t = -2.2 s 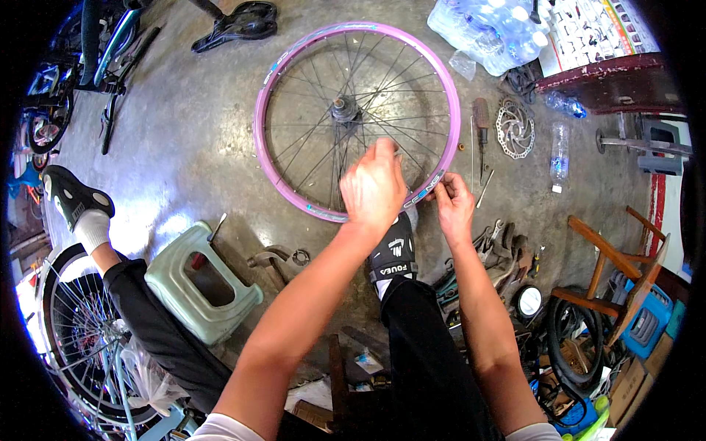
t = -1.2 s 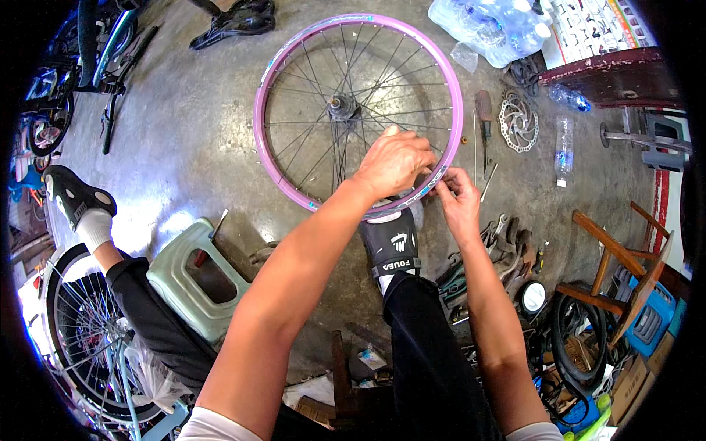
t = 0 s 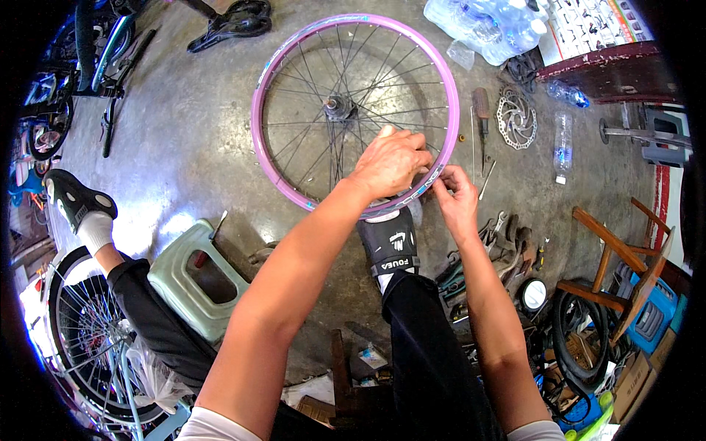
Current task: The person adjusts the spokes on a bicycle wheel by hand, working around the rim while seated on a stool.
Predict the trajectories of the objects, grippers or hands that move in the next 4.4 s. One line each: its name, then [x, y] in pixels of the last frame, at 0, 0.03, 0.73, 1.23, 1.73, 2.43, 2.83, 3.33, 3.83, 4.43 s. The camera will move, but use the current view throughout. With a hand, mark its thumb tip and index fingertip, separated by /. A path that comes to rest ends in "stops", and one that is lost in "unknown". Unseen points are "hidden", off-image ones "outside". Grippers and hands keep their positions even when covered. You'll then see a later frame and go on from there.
left hand: [421, 173]/[422, 166] [422, 172]/[423, 166] [420, 173]/[423, 166] [420, 175]/[423, 166] [425, 170]/[424, 162] [424, 165]/[427, 157] [427, 165]/[429, 156] [422, 159]/[427, 144] [290, 229]/[284, 221] [303, 200]/[299, 192]
right hand: [432, 178]/[434, 174] [432, 178]/[434, 174] [431, 180]/[435, 176] [431, 180]/[434, 176] [432, 176]/[436, 172] [435, 171]/[437, 165] [436, 171]/[438, 165] [442, 168]/[444, 159] [447, 179]/[433, 175] [431, 174]/[428, 169]

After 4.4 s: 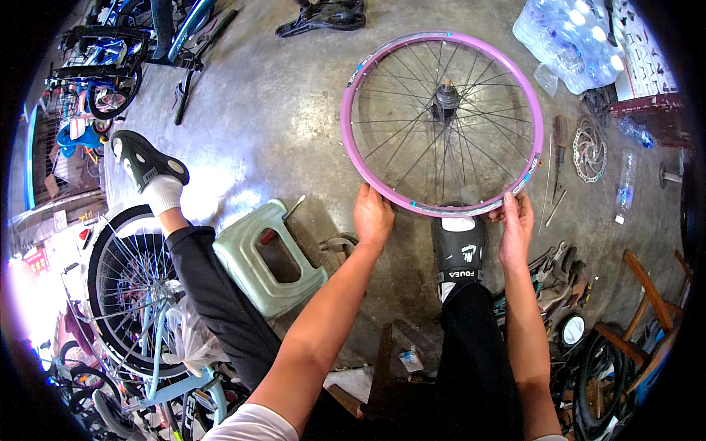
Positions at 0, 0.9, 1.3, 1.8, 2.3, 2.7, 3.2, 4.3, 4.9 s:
left hand: [382, 197]/[379, 189] [453, 248]/[442, 237] [396, 217]/[390, 211] [385, 207]/[380, 201] [395, 205]/[392, 196] [393, 220]/[390, 214] [448, 163]/[442, 142] [391, 45]/[389, 38] [379, 58]/[379, 54]
right hand: [509, 194]/[506, 189] [460, 254]/[458, 241] [478, 239]/[478, 236] [487, 235]/[487, 232] [490, 233]/[490, 230] [483, 230]/[482, 225] [518, 201]/[507, 200] [465, 186]/[474, 194] [469, 193]/[477, 200]

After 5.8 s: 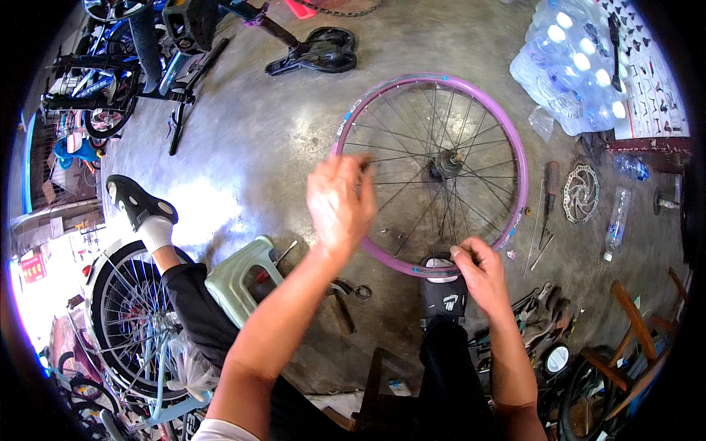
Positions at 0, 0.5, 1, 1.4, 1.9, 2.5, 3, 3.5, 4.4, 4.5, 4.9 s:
left hand: [376, 177]/[368, 154] [375, 196]/[372, 187] [438, 222]/[439, 231] [358, 189]/[352, 187] [409, 202]/[405, 192] [440, 190]/[437, 196] [443, 200]/[446, 210] [436, 211]/[436, 227] [430, 207]/[436, 221] [431, 211]/[437, 223] [431, 222]/[432, 231]
right hand: [453, 251]/[459, 258] [455, 237]/[464, 240] [440, 254]/[444, 254] [478, 239]/[484, 240] [498, 241]/[492, 248] [494, 238]/[491, 253] [494, 238]/[491, 253] [486, 243]/[484, 252] [476, 243]/[478, 253] [475, 244]/[477, 252] [448, 253]/[457, 252]

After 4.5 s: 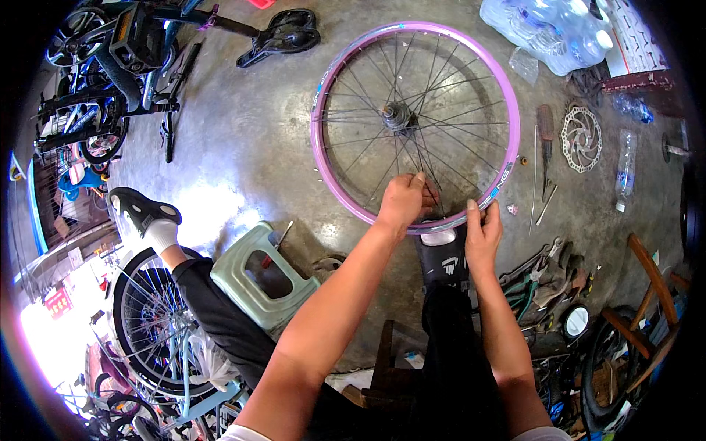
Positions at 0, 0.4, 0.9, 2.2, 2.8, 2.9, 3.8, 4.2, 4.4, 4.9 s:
left hand: [421, 172]/[430, 184] [424, 184]/[428, 193] [425, 188]/[426, 196] [429, 191]/[434, 184] [337, 177]/[335, 170] [323, 152]/[319, 144] [417, 157]/[411, 159] [417, 185]/[422, 194] stops
right hand: [471, 202]/[475, 210] [444, 214]/[455, 212] [447, 213]/[456, 213] [452, 213]/[459, 213] [453, 212]/[460, 212] [453, 212]/[460, 212] [452, 212]/[459, 212] stops

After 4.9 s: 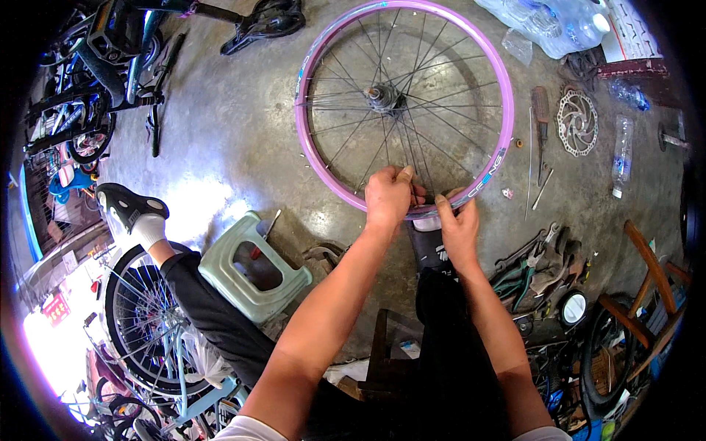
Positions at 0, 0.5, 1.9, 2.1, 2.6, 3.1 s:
left hand: [410, 169]/[416, 179] [411, 168]/[417, 178] [408, 143]/[398, 146] [412, 147]/[411, 146] [411, 167]/[408, 174] [409, 175]/[412, 183]
right hand: [440, 197]/[447, 198] [440, 197]/[445, 197] [442, 197]/[449, 197] [442, 197]/[449, 196] [442, 197]/[449, 196] [464, 192]/[468, 192]

